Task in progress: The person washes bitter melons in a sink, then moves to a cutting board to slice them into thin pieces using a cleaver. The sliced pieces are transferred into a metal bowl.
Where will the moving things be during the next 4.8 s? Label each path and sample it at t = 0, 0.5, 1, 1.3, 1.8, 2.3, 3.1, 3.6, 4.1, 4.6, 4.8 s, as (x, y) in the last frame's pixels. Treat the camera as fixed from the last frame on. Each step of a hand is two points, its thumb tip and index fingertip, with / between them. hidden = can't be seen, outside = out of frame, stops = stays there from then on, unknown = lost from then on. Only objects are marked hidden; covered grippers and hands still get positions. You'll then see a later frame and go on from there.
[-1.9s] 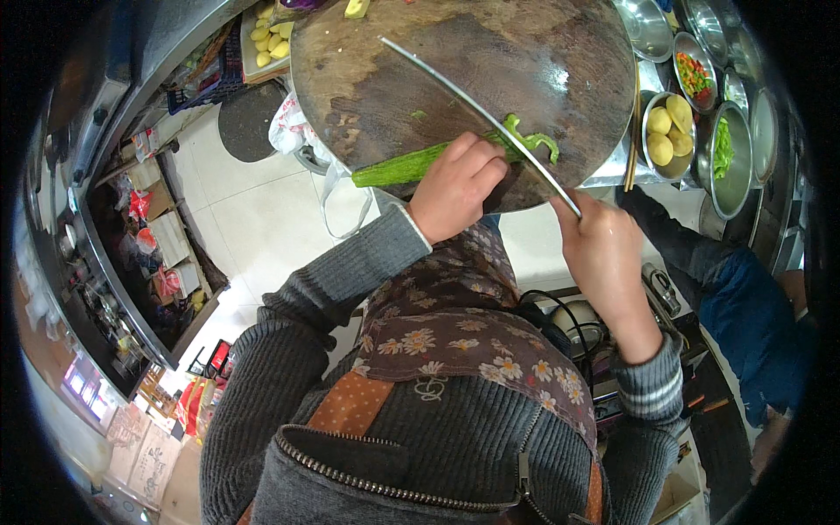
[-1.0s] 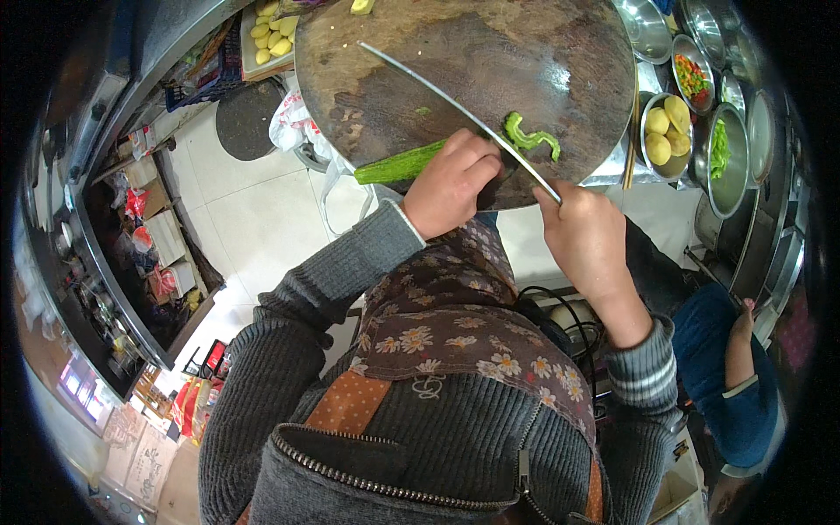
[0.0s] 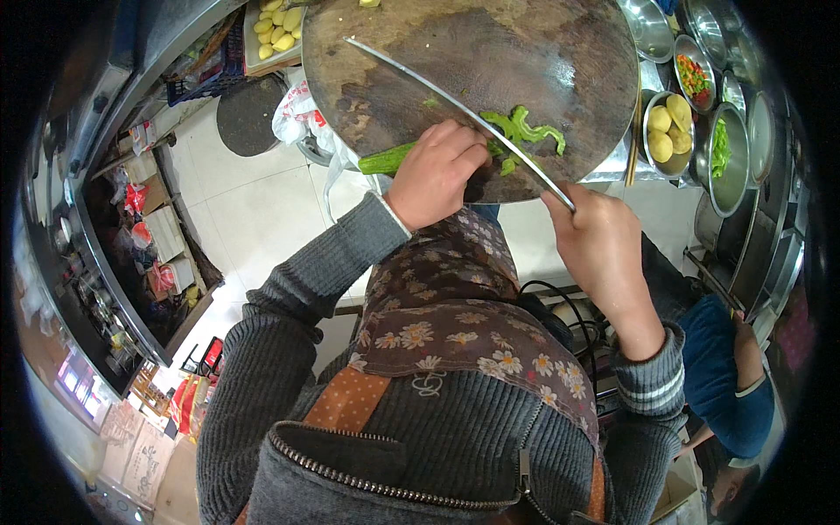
steel cleaver with wooden handle: (461, 108) (434, 112) (463, 117) (463, 114) (464, 114) (463, 107) (455, 107) (456, 109) (461, 108) (471, 113) (454, 111)
left hand: (466, 170)/(479, 158) (449, 165)/(465, 153) (432, 152)/(437, 118) (426, 147)/(433, 124) (428, 155)/(436, 132) (430, 154)/(437, 123) (427, 152)/(434, 117) stops
right hand: (547, 195)/(564, 208) (522, 203)/(527, 204) (503, 189)/(502, 183) (506, 186)/(507, 178) (506, 189)/(506, 180) (507, 187)/(509, 181) (506, 184)/(506, 181) (503, 184)/(503, 179) (504, 186)/(505, 178) (508, 190)/(509, 183) (505, 188)/(507, 185)

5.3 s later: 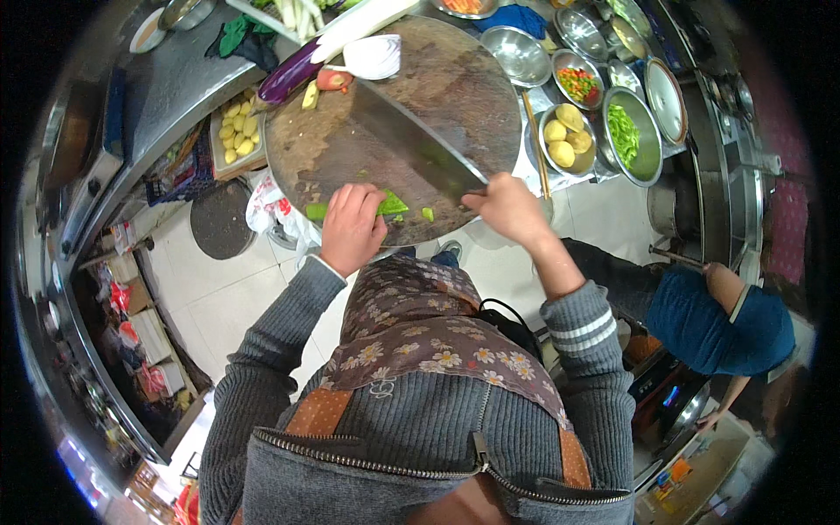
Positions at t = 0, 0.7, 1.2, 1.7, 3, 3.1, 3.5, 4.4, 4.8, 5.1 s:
steel cleaver with wooden handle: (417, 142) (509, 133) (505, 128) (530, 141) (690, 182) (692, 192) (640, 147) (462, 142) (432, 148) (429, 139)
bitter melon half: (354, 207) (351, 199) (351, 199) (351, 199) (351, 199) (351, 199) (351, 199) (418, 175) (407, 181) (406, 183)
bunch of bitter melon slices: (443, 172) (467, 166) (450, 163) (445, 165) (629, 139) hidden hidden hidden hidden hidden
left hand: (378, 219)/(381, 196) (451, 113)/(500, 131) (450, 130)/(492, 126) (428, 160)/(426, 152) (647, 137)/(645, 125) (639, 129)/(637, 117) (471, 160)/(489, 141) (424, 190)/(422, 171) (424, 185)/(435, 168) (425, 188)/(435, 172)
right hand: (469, 203)/(485, 203) (522, 201)/(530, 207) (527, 191)/(536, 195) (543, 196)/(560, 210) (666, 217)/(669, 230) (669, 224)/(671, 235) (630, 212)/(632, 226) (525, 199)/(531, 201) (515, 196)/(516, 188) (497, 185)/(509, 190)

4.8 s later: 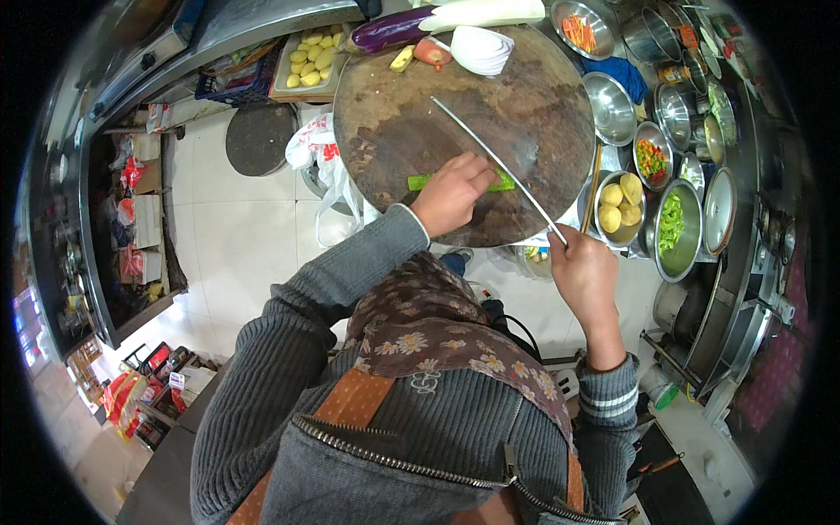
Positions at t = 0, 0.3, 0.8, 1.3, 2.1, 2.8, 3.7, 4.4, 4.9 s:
steel cleaver with wooden handle: (499, 161) (498, 151) (484, 148) (478, 141) (469, 140) (455, 143) (438, 139) (410, 146) (410, 147)
bitter melon half: (461, 181) (459, 182) (458, 183) (456, 183) (452, 182) (448, 181) stops
left hand: (475, 191)/(493, 180) (475, 195)/(491, 184) (479, 192)/(490, 183) (480, 193)/(488, 185) (466, 195)/(485, 188) (460, 196)/(476, 189) (452, 198)/(464, 191) (441, 201)/(453, 192) (435, 205)/(445, 192)
right hand: (556, 241)/(559, 234) (543, 223)/(551, 232) (534, 219)/(541, 225) (528, 212)/(538, 221) (519, 211)/(533, 222) (513, 210)/(526, 221) (499, 200)/(514, 202) (489, 197)/(501, 206) (481, 198)/(493, 204)

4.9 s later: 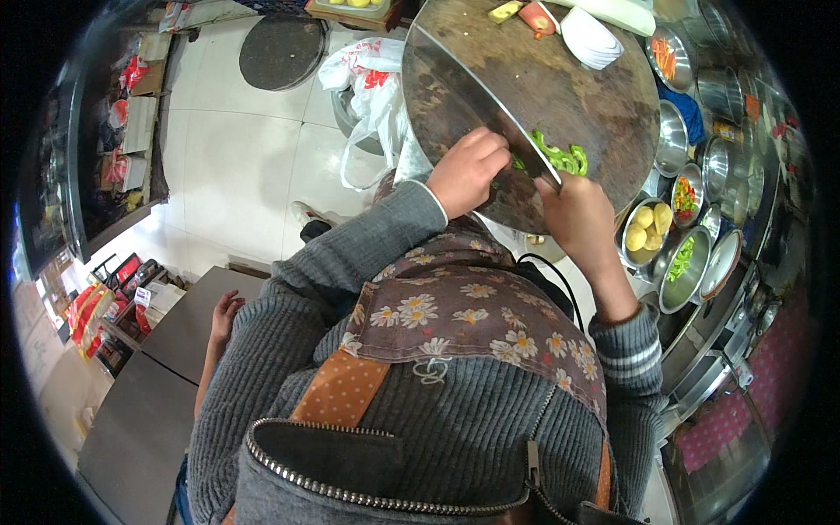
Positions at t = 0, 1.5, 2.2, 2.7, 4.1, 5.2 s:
steel cleaver with wooden handle: (483, 105) (463, 97) (459, 106) (459, 112) (629, 139) (595, 163)
bitter melon half: (507, 159) (484, 146) (477, 145) (471, 150) hidden hidden
bunch of bitter melon slices: (562, 157) (562, 157) (562, 157) (562, 157) hidden (536, 149)
left hand: (487, 172)/(503, 163) (462, 155)/(476, 146) (455, 154)/(466, 149) (451, 157)/(459, 155) (553, 103)/(628, 148) (536, 143)/(516, 110)
right hand: (546, 185)/(553, 194) (525, 175)/(538, 186) (522, 184)/(536, 196) (519, 188)/(533, 197) (623, 217)/(627, 225) (586, 226)/(604, 249)

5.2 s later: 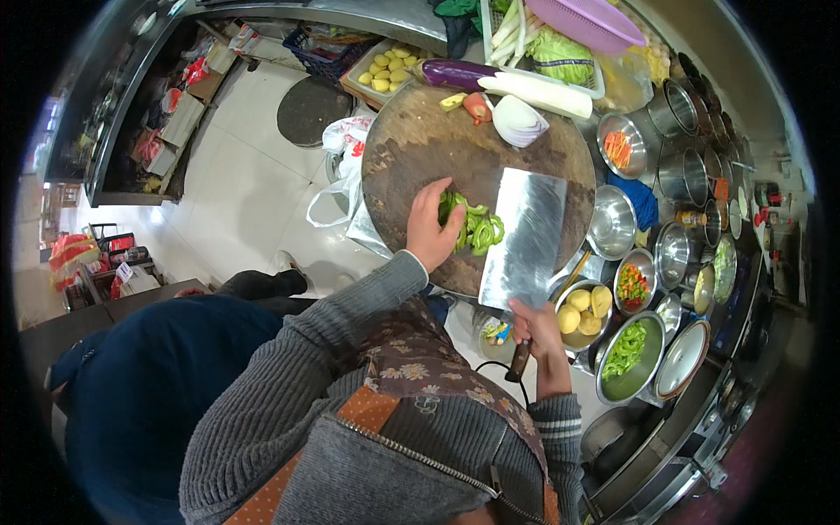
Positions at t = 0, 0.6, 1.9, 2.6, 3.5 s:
steel cleaver with wooden handle: (524, 239) (497, 210) (661, 409) (667, 341) (492, 188)
bunch of bitter melon slices: (471, 223) (490, 221) (639, 359) hidden hidden
left hand: (462, 210)/(449, 181) (512, 240)/(510, 204) (613, 390)/(642, 402) (484, 302)/(489, 294) (430, 229)/(422, 227)
right hand: (510, 298)/(525, 321) (481, 288)/(489, 307) (621, 433)/(619, 439) (626, 399)/(625, 397) (531, 255)/(547, 231)

